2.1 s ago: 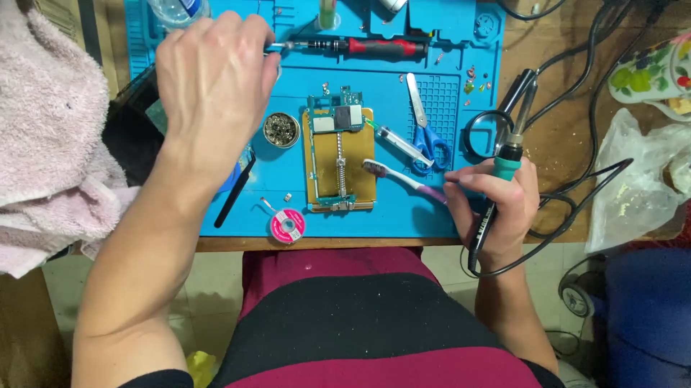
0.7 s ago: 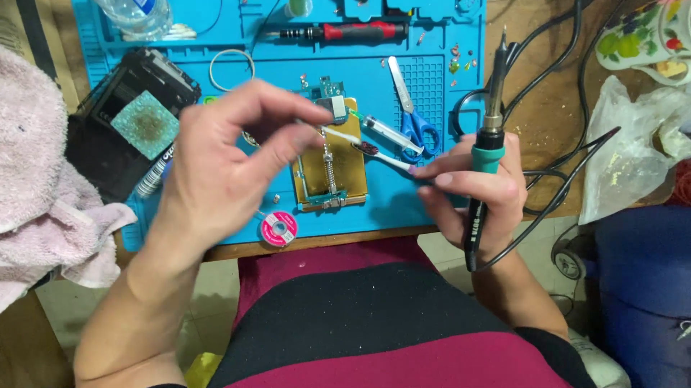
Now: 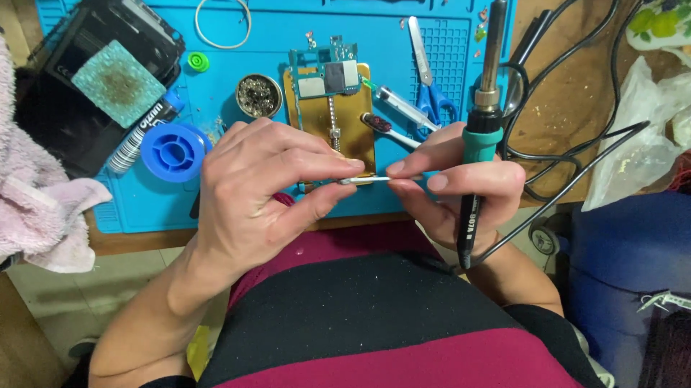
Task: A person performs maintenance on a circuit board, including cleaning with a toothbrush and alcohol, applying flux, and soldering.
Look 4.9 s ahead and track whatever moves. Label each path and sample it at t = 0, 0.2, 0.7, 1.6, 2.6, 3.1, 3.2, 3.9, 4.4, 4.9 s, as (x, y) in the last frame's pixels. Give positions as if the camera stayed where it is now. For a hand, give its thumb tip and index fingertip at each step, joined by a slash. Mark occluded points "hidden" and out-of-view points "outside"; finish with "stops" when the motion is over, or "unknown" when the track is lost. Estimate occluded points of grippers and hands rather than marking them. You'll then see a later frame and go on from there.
soldering iron with green grip: (480, 145) (467, 147) (417, 162) (429, 159) (410, 173) (418, 170) (410, 171) (410, 170) (457, 166) (543, 135)
white cotton swab: (376, 179) (370, 183) (364, 184) (373, 181) (370, 187) (371, 187) (370, 187) (370, 185) (390, 193) (460, 140)
left hand: (352, 186)/(356, 169) (343, 171)/(347, 164) (301, 166)/(303, 166) (304, 166)/(306, 166) (307, 171)/(306, 166) (306, 170)/(307, 167) (309, 170)/(307, 166) (306, 167)/(306, 166) (312, 167)/(308, 169) (254, 192)/(241, 191)
right hand: (400, 183)/(442, 185) (393, 189)/(434, 188) (371, 183)/(386, 190) (381, 174)/(398, 186) (376, 187)/(381, 194) (379, 184)/(382, 193) (376, 185)/(382, 193) (373, 183)/(380, 189) (403, 176)/(420, 204) (458, 139)/(490, 146)

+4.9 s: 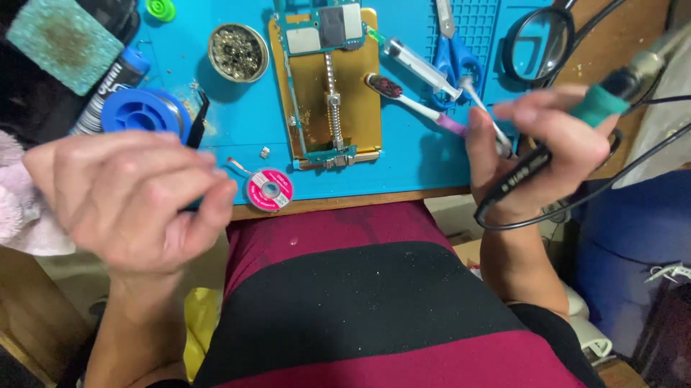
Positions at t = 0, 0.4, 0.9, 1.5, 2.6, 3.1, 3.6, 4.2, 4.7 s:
soldering iron with green grip: (597, 108) (596, 117) (629, 171) (625, 124) (583, 88) (531, 276) (687, 119) (617, 80) (604, 85)
white cotton swab: (482, 109) (488, 88) stops
black magnifying glass: (539, 44) (539, 44) (539, 44) (539, 44) (528, 56) (393, 223) (361, 193) (361, 303) (348, 198)
left hand: (231, 179)/(218, 175) (155, 178)/(152, 184) (279, 200)/(245, 195) (414, 200)/(401, 190) (409, 202)/(398, 198) (359, 137)/(397, 124) (289, 158)/(296, 158) (241, 313)/(254, 267) (285, 191)/(272, 178)
right hand: (482, 111)/(524, 121) (490, 130)/(524, 141) (533, 163)/(536, 186) (560, 116)/(578, 131) (569, 92)/(537, 124) (447, 278)/(488, 323) (556, 183)/(624, 169) (523, 142)/(571, 124) (528, 141)/(560, 126)

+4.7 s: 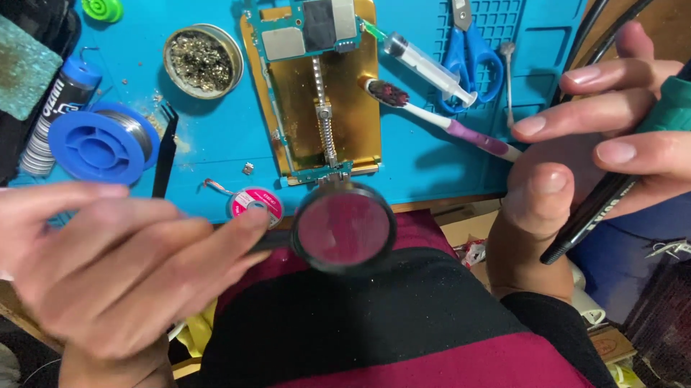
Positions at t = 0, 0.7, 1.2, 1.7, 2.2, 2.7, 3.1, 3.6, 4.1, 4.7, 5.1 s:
soldering iron with green grip: (669, 110) (663, 107) (658, 111) (657, 113) (656, 115) (655, 114) (654, 114) (638, 132) (637, 125) (639, 129) (638, 131)
black magnifying glass: (343, 227) (341, 226) (341, 226) (339, 216) (339, 207) (340, 208) (341, 206) (263, 148) (249, 131) stops
left hand: (269, 229)/(253, 218) (268, 244)/(262, 219) (263, 251)/(261, 218) (271, 237)/(260, 216) (269, 227)/(259, 202) (269, 231)/(263, 203) (265, 227)/(264, 202) (217, 188)/(193, 177) (300, 201)/(303, 177) (323, 168)/(325, 175) (320, 196)/(316, 167)
right hand: (560, 172)/(603, 155) (560, 174)/(590, 142) (560, 176)/(604, 154) (559, 177)/(598, 150) (558, 177)/(593, 153) (559, 175)/(601, 153) (558, 174)/(601, 156) (513, 184)/(571, 172) (518, 178)/(574, 167) (520, 184)/(577, 172) (519, 184)/(573, 170)

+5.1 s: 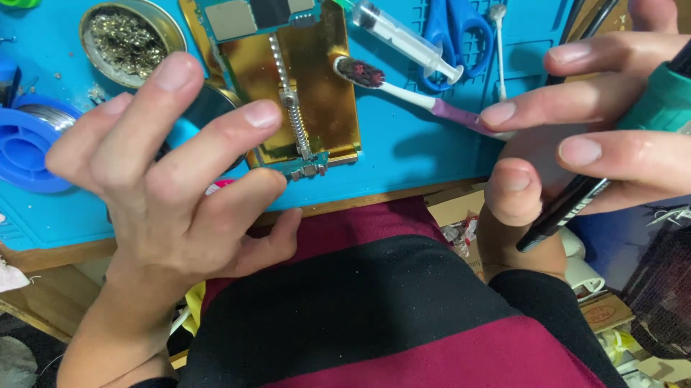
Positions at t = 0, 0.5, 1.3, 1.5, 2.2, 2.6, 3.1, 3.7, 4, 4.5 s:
soldering iron with green grip: (659, 106) (659, 102) (662, 99) (665, 98) (665, 98) (664, 98) (674, 103) (491, 260) (505, 276) (539, 297)
left hand: (288, 198)/(280, 167) (298, 148)/(296, 114) (297, 147)/(312, 141) (307, 145)/(310, 119) (293, 158)/(301, 171) (288, 153)/(302, 172) (187, 247)/(164, 223) (159, 251)/(133, 258) (178, 210)/(156, 216) outside
right hand: (516, 172)/(579, 156) (516, 168)/(582, 155) (518, 163)/(582, 143) (522, 164)/(589, 147) (525, 166)/(588, 147) (517, 167)/(590, 145) (520, 167)/(590, 156) (414, 297)/(422, 289) (431, 312)/(431, 303) (516, 368)/(509, 302)

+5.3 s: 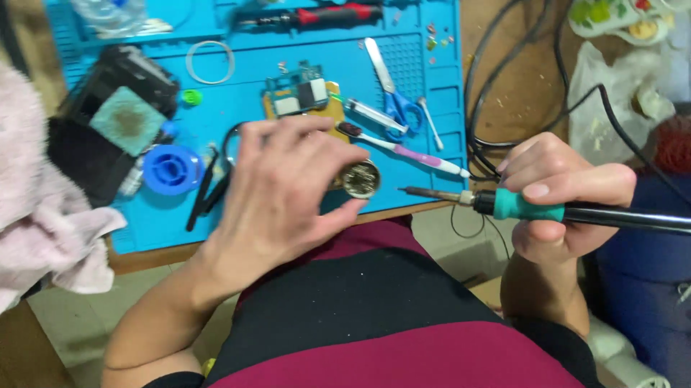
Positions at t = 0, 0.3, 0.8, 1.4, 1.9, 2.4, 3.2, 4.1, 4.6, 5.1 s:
soldering iron with green grip: (524, 206) (484, 202) (435, 207) (418, 203) (411, 192) (408, 209) (458, 200) (414, 181) (478, 191) (460, 183)
round tin of brass wool: (360, 178) (391, 187) stops
left hand: (367, 199)/(359, 155) (394, 202)/(395, 160) (390, 200)/(391, 160) (388, 201)/(386, 162) (382, 198)/(380, 164) (382, 197)/(379, 166) (385, 200)/(382, 163) (381, 194)/(380, 165) (384, 201)/(383, 161) (381, 203)/(384, 162)
right hand: (542, 232)/(544, 189) (494, 216)/(484, 199) (425, 222)/(434, 205) (404, 218)/(418, 198) (402, 206)/(407, 183) (399, 229)/(404, 206) (465, 215)/(463, 194) (406, 194)/(413, 172) (487, 197)/(487, 184) (459, 190)/(465, 176)

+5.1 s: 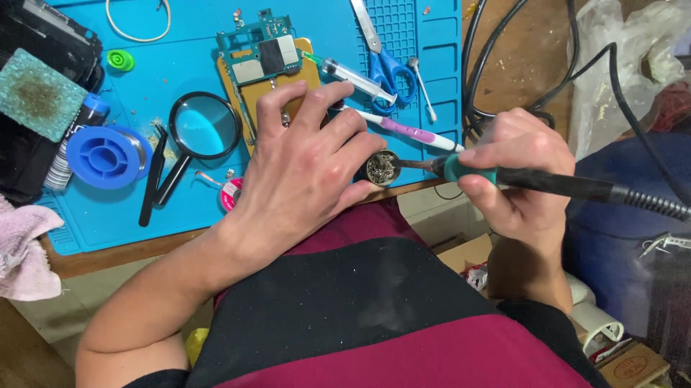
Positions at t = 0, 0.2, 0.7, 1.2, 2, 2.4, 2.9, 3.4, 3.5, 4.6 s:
soldering iron with green grip: (466, 169) (455, 183) (451, 164) (458, 173) (452, 172) (520, 175) (563, 182) (520, 176) (522, 175) (564, 136)
stained blue-green square sponge: (36, 95) (36, 95) (36, 95) (36, 95) (36, 95) (36, 95) (36, 95) (59, 92) (54, 86) (349, 156)
left hand: (371, 187)/(375, 140) (370, 186)/(376, 140) (369, 183)/(376, 138) (369, 183)/(374, 139) (371, 184)/(375, 140) (372, 184)/(375, 138) (225, 157)/(196, 128) (24, 124)/outside (27, 121)/outside (355, 153)/(358, 152)
right hand: (466, 178)/(472, 159) (445, 201)/(451, 176) (442, 180)/(451, 153) (438, 189)/(462, 158) (435, 184)/(444, 161) (505, 185)/(523, 164) (618, 204)/(565, 166) (550, 192)/(536, 161) (552, 185)/(537, 161) (602, 165)/(586, 126)

